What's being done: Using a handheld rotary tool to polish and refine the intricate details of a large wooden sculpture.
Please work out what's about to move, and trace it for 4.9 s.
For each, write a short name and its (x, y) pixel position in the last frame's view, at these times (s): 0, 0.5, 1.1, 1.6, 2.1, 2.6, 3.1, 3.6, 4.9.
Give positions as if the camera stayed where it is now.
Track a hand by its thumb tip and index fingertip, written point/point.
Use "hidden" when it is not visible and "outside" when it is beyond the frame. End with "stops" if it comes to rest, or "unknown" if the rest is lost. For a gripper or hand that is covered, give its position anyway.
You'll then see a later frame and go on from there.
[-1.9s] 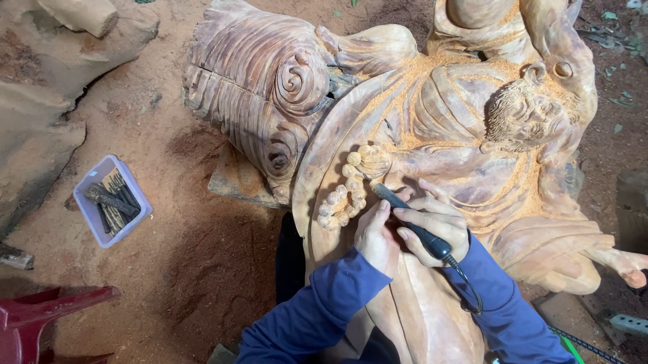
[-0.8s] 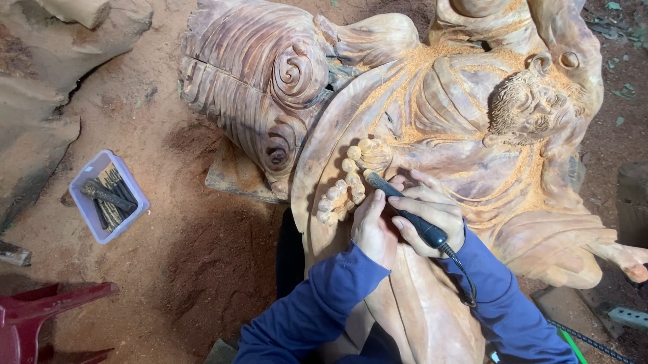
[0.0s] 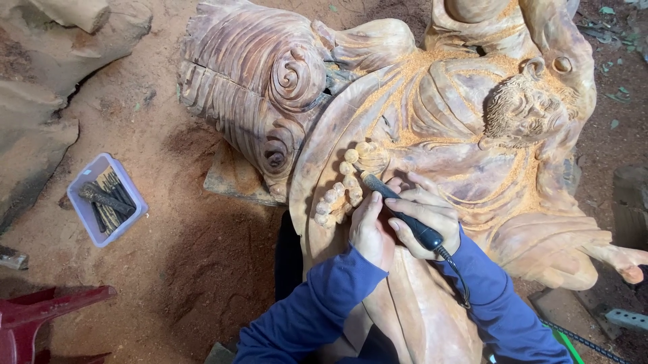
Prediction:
black handheld rotary tool: (404, 213) (402, 211) (403, 213) (441, 230) (434, 235) (416, 206) (415, 202) (417, 199) (415, 205)
left hand: (377, 191)/(395, 184) (376, 189)/(392, 179) (378, 192)/(394, 179) (420, 202)/(428, 198) (420, 206)/(422, 215) (390, 189)/(402, 182) (391, 189)/(401, 183) (396, 191)/(404, 185) (419, 206)/(413, 204)
right hand: (393, 221)/(387, 203) (391, 219)/(385, 202) (392, 221)/(386, 204) (438, 250)/(441, 213) (461, 258)/(431, 224) (398, 226)/(385, 204) (399, 222)/(386, 202) (403, 219)/(388, 200) (410, 215)/(396, 197)

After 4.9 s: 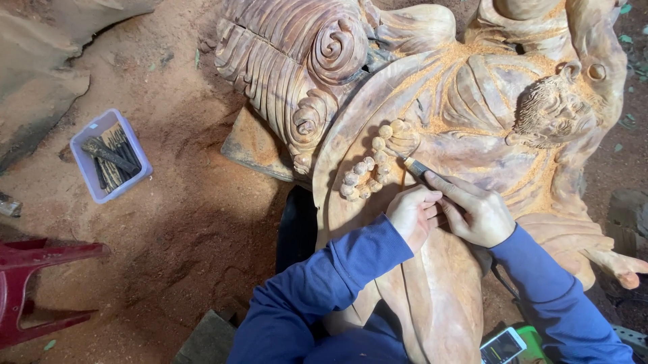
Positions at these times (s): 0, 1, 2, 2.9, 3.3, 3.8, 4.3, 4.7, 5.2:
left hand: (443, 192)/(436, 190) (439, 195)/(435, 189) (434, 198)/(439, 185) (436, 202)/(444, 187) (432, 203)/(443, 183) (435, 201)/(447, 172) (434, 203)/(443, 179) (447, 200)/(445, 189) (434, 206)/(445, 178)

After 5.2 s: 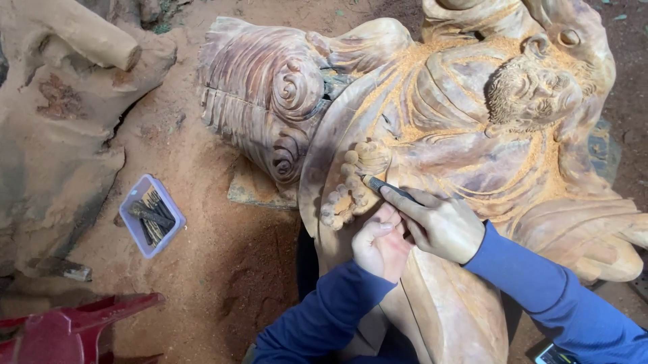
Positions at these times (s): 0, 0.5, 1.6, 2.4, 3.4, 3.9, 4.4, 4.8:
black handheld rotary tool: (403, 199) (403, 204) (360, 282) (363, 289) (345, 268) (345, 257) stops
left hand: (394, 225)/(403, 194) (396, 231)/(382, 226) (352, 227)/(366, 232) (353, 240)/(372, 236) (342, 223)/(364, 210) stops
right hand: (408, 215)/(386, 192) (406, 221)/(387, 197) (346, 297)/(358, 239) (347, 305)/(351, 247) (314, 277)/(315, 258) (319, 255)/(319, 244) stops

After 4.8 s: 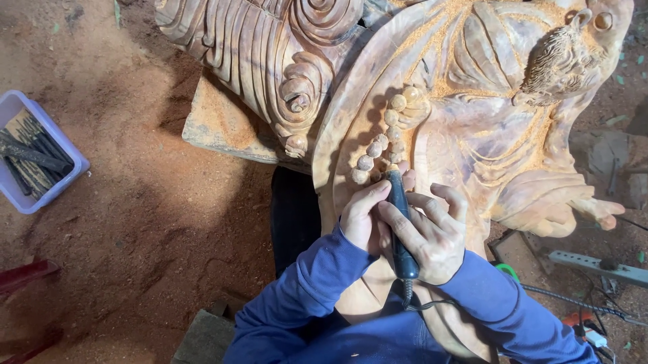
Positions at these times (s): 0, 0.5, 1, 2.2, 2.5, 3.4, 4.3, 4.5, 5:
black handheld rotary tool: (400, 224) (441, 246) (431, 225) (403, 214) (405, 216) (409, 223) (406, 217) (410, 219) (421, 224)
left hand: (388, 183)/(402, 165) (417, 206)/(430, 188) (395, 181)/(411, 172) (388, 177)/(403, 165) (390, 179)/(407, 168) (397, 185)/(404, 183) (389, 179)/(408, 168) (393, 180)/(407, 171) (404, 188)/(411, 178)
right hand: (386, 223)/(380, 210) (419, 247)/(418, 228) (405, 218)/(402, 208) (363, 199)/(368, 186) (360, 199)/(370, 188) (376, 210)/(382, 199) (366, 205)/(370, 190) (370, 206)/(376, 195) (383, 211)/(388, 200)

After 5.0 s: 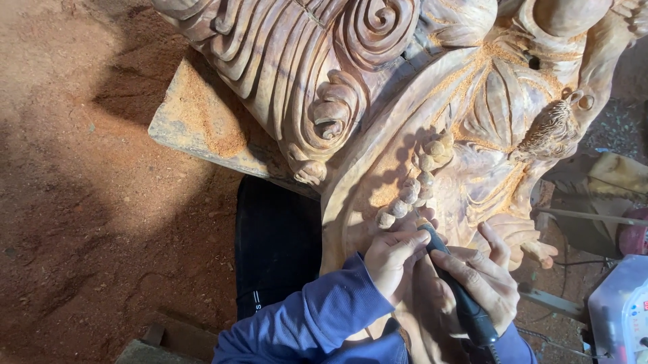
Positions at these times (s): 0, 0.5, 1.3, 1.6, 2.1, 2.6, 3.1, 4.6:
black handheld rotary tool: (458, 285) (454, 279) (462, 278) (473, 275) (473, 275) (486, 268) (526, 313) (533, 342)
left hand: (425, 235)/(431, 226) (421, 226)/(431, 221) (427, 229)/(433, 214) (435, 229)/(440, 219) (433, 227)/(439, 211) (443, 226)/(449, 216) (459, 275)/(469, 268) (417, 324)/(412, 306)
right hand: (437, 277)/(434, 261) (433, 275)/(430, 254) (447, 281)/(443, 258) (457, 279)/(452, 258) (459, 276)/(451, 255) (476, 270)/(467, 246) (512, 323)/(520, 296) (510, 340)/(522, 329)

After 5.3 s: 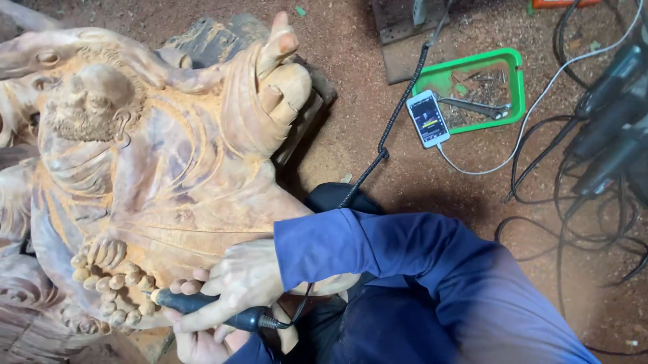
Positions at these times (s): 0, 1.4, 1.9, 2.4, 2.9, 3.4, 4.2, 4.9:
black handheld rotary tool: (208, 307) (208, 298) (224, 301) (202, 305) (193, 304) (193, 303) (189, 309) (188, 306)
left hand: (169, 311)/(184, 280) (196, 300)/(184, 274) (194, 307)/(208, 273) (172, 312)/(183, 286) (167, 308)/(177, 286) (170, 306)/(175, 286) (162, 308)/(168, 294) (165, 305)/(172, 287)
right hand: (220, 328)/(181, 324) (187, 297)/(162, 275) (220, 320)/(180, 309) (200, 320)/(173, 311) (188, 318)/(168, 310) (190, 318)/(173, 308) (193, 320)/(169, 309) (187, 321)/(165, 310)

